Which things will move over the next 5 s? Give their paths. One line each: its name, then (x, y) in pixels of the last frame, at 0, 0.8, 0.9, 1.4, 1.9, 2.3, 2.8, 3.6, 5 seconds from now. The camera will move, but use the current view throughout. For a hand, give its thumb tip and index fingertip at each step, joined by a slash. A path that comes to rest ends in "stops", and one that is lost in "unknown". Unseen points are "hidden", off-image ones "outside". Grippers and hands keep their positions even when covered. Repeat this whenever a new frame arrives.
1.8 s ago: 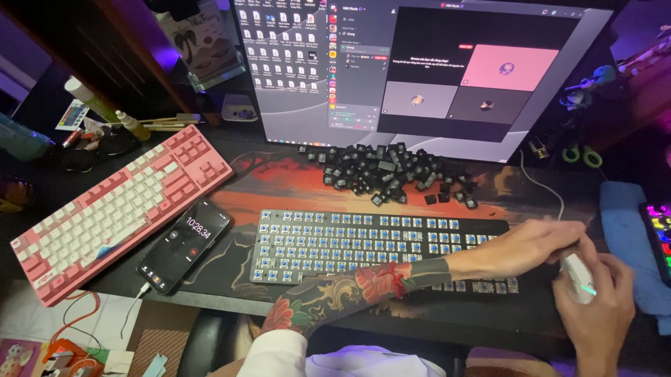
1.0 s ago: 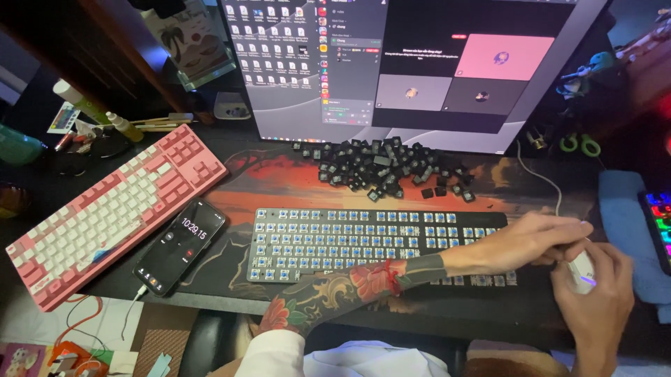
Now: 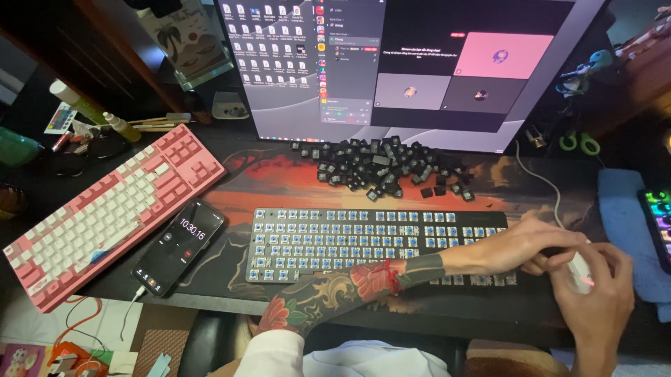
left hand: (586, 237)/(541, 257) (583, 237)/(537, 256) (582, 236)/(537, 253) (573, 240)/(580, 248) (573, 219)/(560, 244) (564, 236)/(549, 253) (562, 247)/(545, 267) (569, 235)/(550, 262) (562, 231)/(552, 255)

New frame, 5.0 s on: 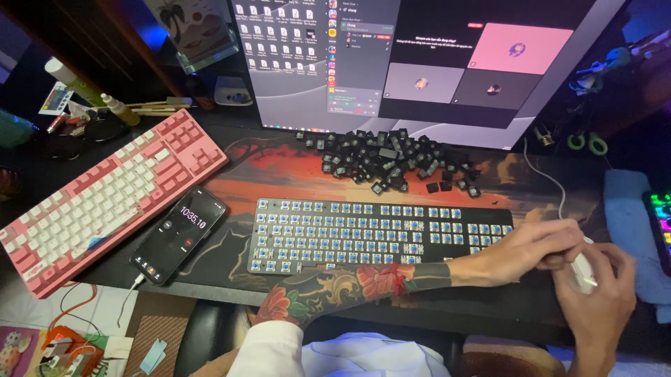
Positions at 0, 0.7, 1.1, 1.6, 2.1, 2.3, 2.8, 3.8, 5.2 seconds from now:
white computer mouse: (583, 269) (585, 271) (586, 273) (587, 272) (587, 272) (587, 274) (589, 274) (589, 275) (602, 263)
left hand: (580, 235)/(568, 259) (591, 250)/(597, 249) (592, 255)/(585, 249) (597, 260)/(594, 253) (597, 260)/(595, 254) (596, 249)/(601, 274) (597, 254)/(603, 276) (600, 271)/(607, 281) (595, 249)/(605, 273)
right hand: (560, 260)/(577, 248) (567, 262)/(582, 251) (568, 269)/(582, 255) (567, 268)/(586, 247) (571, 268)/(584, 251) (561, 263)/(585, 251) (570, 264)/(587, 241) (565, 271)/(583, 256) (583, 262)/(611, 241)

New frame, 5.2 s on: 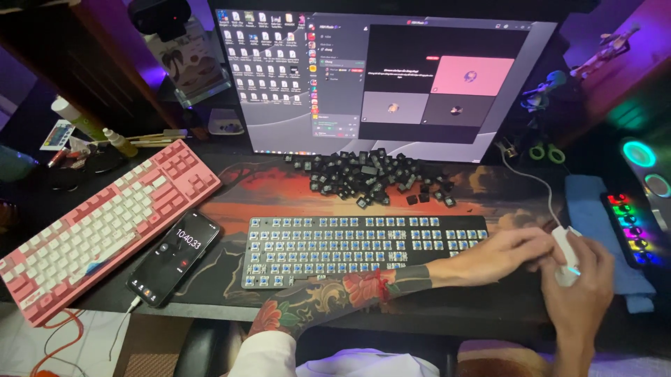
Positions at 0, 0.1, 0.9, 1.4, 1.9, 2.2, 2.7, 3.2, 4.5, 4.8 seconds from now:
white computer mouse: (566, 257) (561, 257) (576, 268) (576, 268) (576, 268) (576, 268) (563, 256) (561, 255) stops
small black cleaning tool: hidden hidden (530, 253) (534, 253) (471, 317) (397, 295) (375, 290) stops
left hand: (552, 241)/(565, 262) (553, 254)/(549, 248) (410, 296)/(394, 239) (387, 288)/(365, 230) (448, 326)/(447, 274) (412, 303)/(408, 292) (389, 295)/(390, 293) (388, 298)/(386, 302) stops
right hand: (550, 257)/(569, 235) (550, 256)/(566, 235) (520, 251)/(534, 248) (525, 256)/(525, 245) (444, 317)/(457, 300) (526, 270)/(537, 245) (556, 261)/(564, 235) (552, 259)/(560, 236) stops

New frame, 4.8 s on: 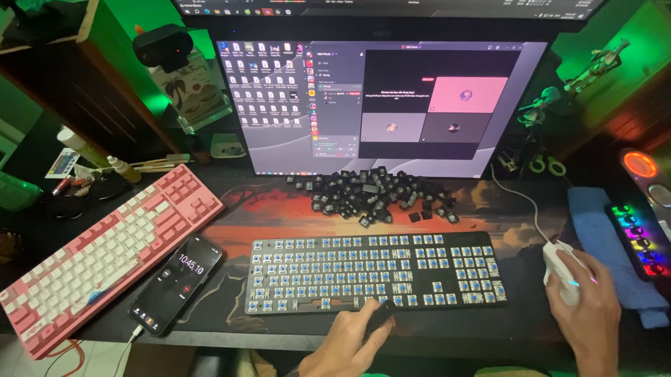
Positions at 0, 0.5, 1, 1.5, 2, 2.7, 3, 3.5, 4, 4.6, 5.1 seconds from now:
small black cleaning tool: (380, 315) (381, 315) (381, 315) (381, 316) (382, 315) (382, 317) (383, 318) (384, 318) (384, 318) (392, 329) (522, 327)
left hand: (392, 324)/(388, 320) (393, 323)/(390, 319) (393, 323)/(388, 325) (393, 323)/(386, 325) (393, 322)/(386, 323) (393, 323)/(386, 322) (393, 326)/(391, 316) (393, 326)/(391, 317) (392, 326)/(390, 317) (387, 334)/(402, 331) (366, 341)/(360, 283)
right hand: (556, 277)/(560, 253) (555, 277)/(560, 253) (556, 278)/(559, 253) (555, 277)/(560, 253) (559, 281)/(560, 252) (558, 285)/(570, 253) (563, 287)/(584, 257) (561, 286)/(575, 254) (562, 285)/(572, 254) (503, 301)/(492, 282) (531, 339)/(510, 324)

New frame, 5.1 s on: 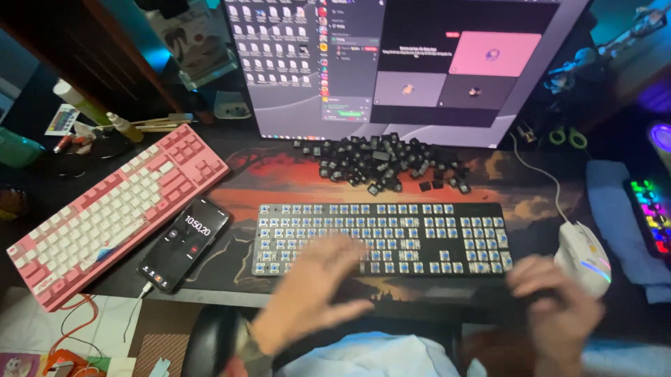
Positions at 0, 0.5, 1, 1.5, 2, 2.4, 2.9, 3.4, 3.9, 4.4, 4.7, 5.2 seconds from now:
white computer mouse: (584, 259) (584, 259) (584, 259) (584, 259) (584, 259) (591, 244) (580, 254) (585, 253) (566, 255) stops
small black cleaning tool: (529, 296) (571, 254) (567, 252) (524, 249) (507, 255) (493, 247) (475, 237) (455, 225) (457, 235) (459, 245) (455, 247) (474, 252)
left hand: (372, 303)/(368, 248) (309, 278)/(283, 207) (315, 273)/(289, 205) (316, 271)/(292, 206) (471, 278)/(482, 239) (476, 281)/(529, 248) (463, 252)/(486, 243) (459, 232)/(464, 212) (479, 249)/(489, 225) (472, 250)/(482, 230) (476, 249)/(480, 235) (473, 248)/(501, 252)
right hand: (539, 308)/(516, 293) (570, 236)/(559, 252) (558, 249)/(541, 252) (512, 250)/(499, 250) (486, 241)/(494, 227) (564, 227)/(610, 228) (563, 257)/(583, 230) (577, 260)/(586, 234) (556, 259)/(566, 233) stops

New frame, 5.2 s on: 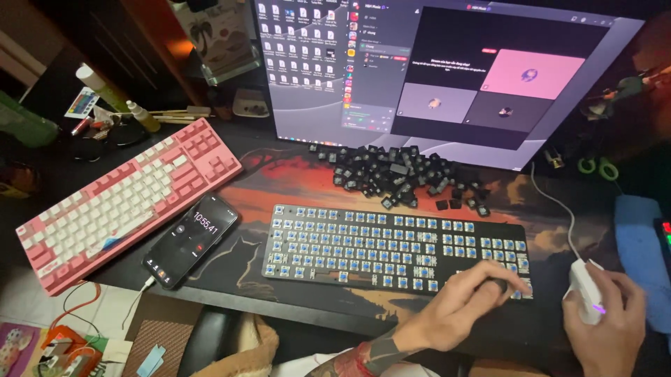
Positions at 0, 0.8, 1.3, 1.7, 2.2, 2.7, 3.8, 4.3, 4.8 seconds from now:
left hand: (494, 282)/(524, 289) (499, 284)/(520, 297) (492, 276)/(527, 289) (504, 293)/(521, 289) (502, 290)/(523, 293) (500, 292)/(528, 300) (513, 301)/(505, 292) (515, 306)/(501, 289) (511, 302)/(499, 288)
right hand: (579, 293)/(592, 266) (587, 294)/(614, 271) (587, 295)/(611, 270) (588, 294)/(609, 270) (589, 295)/(611, 269) (583, 295)/(602, 269) stops

